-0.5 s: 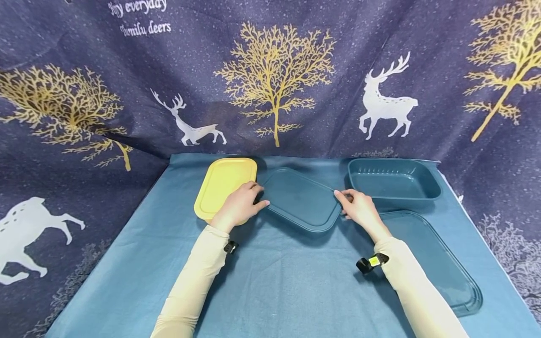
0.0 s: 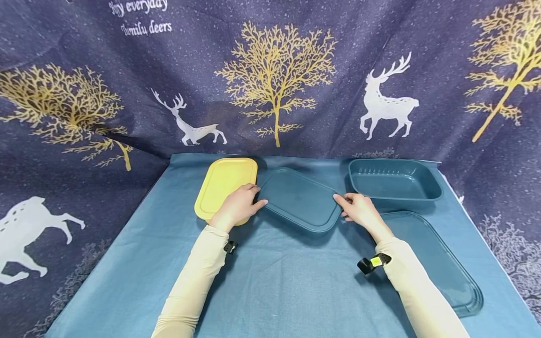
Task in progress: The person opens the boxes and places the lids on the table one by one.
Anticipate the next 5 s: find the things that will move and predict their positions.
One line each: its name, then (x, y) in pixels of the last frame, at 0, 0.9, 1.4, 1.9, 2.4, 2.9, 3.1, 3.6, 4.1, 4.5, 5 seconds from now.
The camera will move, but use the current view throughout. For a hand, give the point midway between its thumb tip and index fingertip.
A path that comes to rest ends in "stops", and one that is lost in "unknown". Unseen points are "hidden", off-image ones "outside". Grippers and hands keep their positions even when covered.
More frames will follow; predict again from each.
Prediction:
teal plastic box: (301, 207) (300, 205) (300, 204) (300, 201) (300, 201) (301, 197) (302, 194) stops
teal plastic lid: (301, 199) (299, 198) (300, 197) (300, 193) (299, 193) (301, 188) (302, 186) stops
left hand: (263, 196) (261, 200) (265, 199) (266, 203) (267, 203) (270, 200) (272, 197) (273, 193) (275, 188) stops
right hand: (336, 198) (339, 192) (338, 194) (338, 186) (337, 191) (338, 185) stops

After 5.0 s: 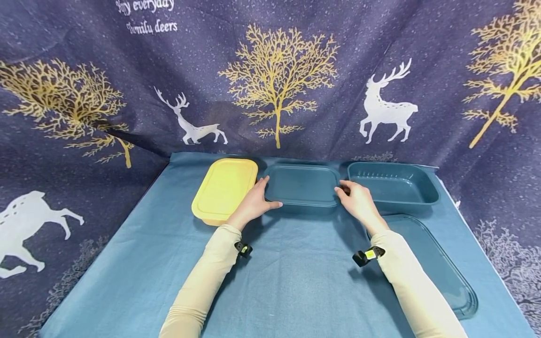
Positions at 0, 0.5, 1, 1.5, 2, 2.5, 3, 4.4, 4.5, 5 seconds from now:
right hand: (338, 184) (337, 186) (335, 186) (325, 187) (316, 199) (316, 201) (316, 201) (314, 198) stops

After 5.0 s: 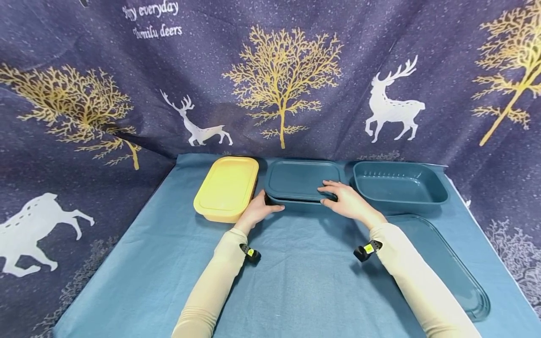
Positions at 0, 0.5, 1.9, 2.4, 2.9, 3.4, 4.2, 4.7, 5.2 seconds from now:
teal plastic lid: (306, 179) (307, 175) (307, 175) (307, 172) (307, 169) (307, 171) (307, 167) (311, 162) (312, 158)
right hand: (319, 196) (320, 191) (315, 189) (317, 183) (319, 178) (321, 180) (324, 175) (328, 167) (331, 164)

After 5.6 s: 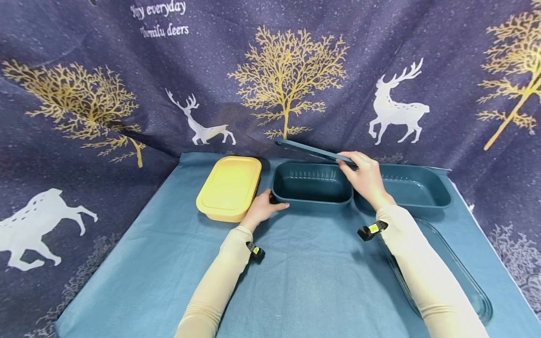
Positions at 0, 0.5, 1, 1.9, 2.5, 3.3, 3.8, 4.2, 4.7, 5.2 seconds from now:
teal plastic lid: (318, 152) (318, 154) (322, 158) (326, 185) (326, 209) (327, 225) (327, 233) (326, 240) (326, 248) (328, 251)
right hand: (337, 158) (339, 158) (347, 160) (352, 177) (348, 192) (344, 203) (343, 208) (342, 214) (341, 223) (342, 229)

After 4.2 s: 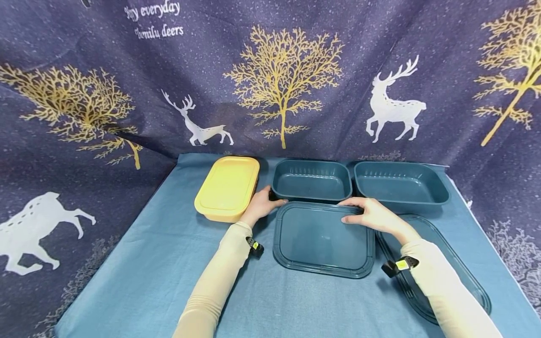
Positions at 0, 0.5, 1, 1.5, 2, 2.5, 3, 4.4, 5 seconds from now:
teal plastic lid: (324, 239) (324, 247) (326, 250) stops
left hand: (281, 197) (281, 197) (281, 197) (281, 196) (281, 197) (281, 197) (282, 197) (239, 169) (203, 164)
right hand: (340, 213) (339, 222) (340, 227) (338, 229) (337, 230) (337, 230) (337, 228) (306, 188) (280, 174)

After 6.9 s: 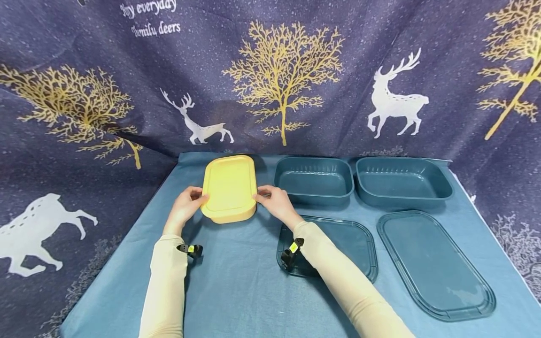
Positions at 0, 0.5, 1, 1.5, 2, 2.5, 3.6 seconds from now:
left hand: (203, 193) (202, 186) (201, 189) (198, 183) (195, 189) (193, 184) (189, 187)

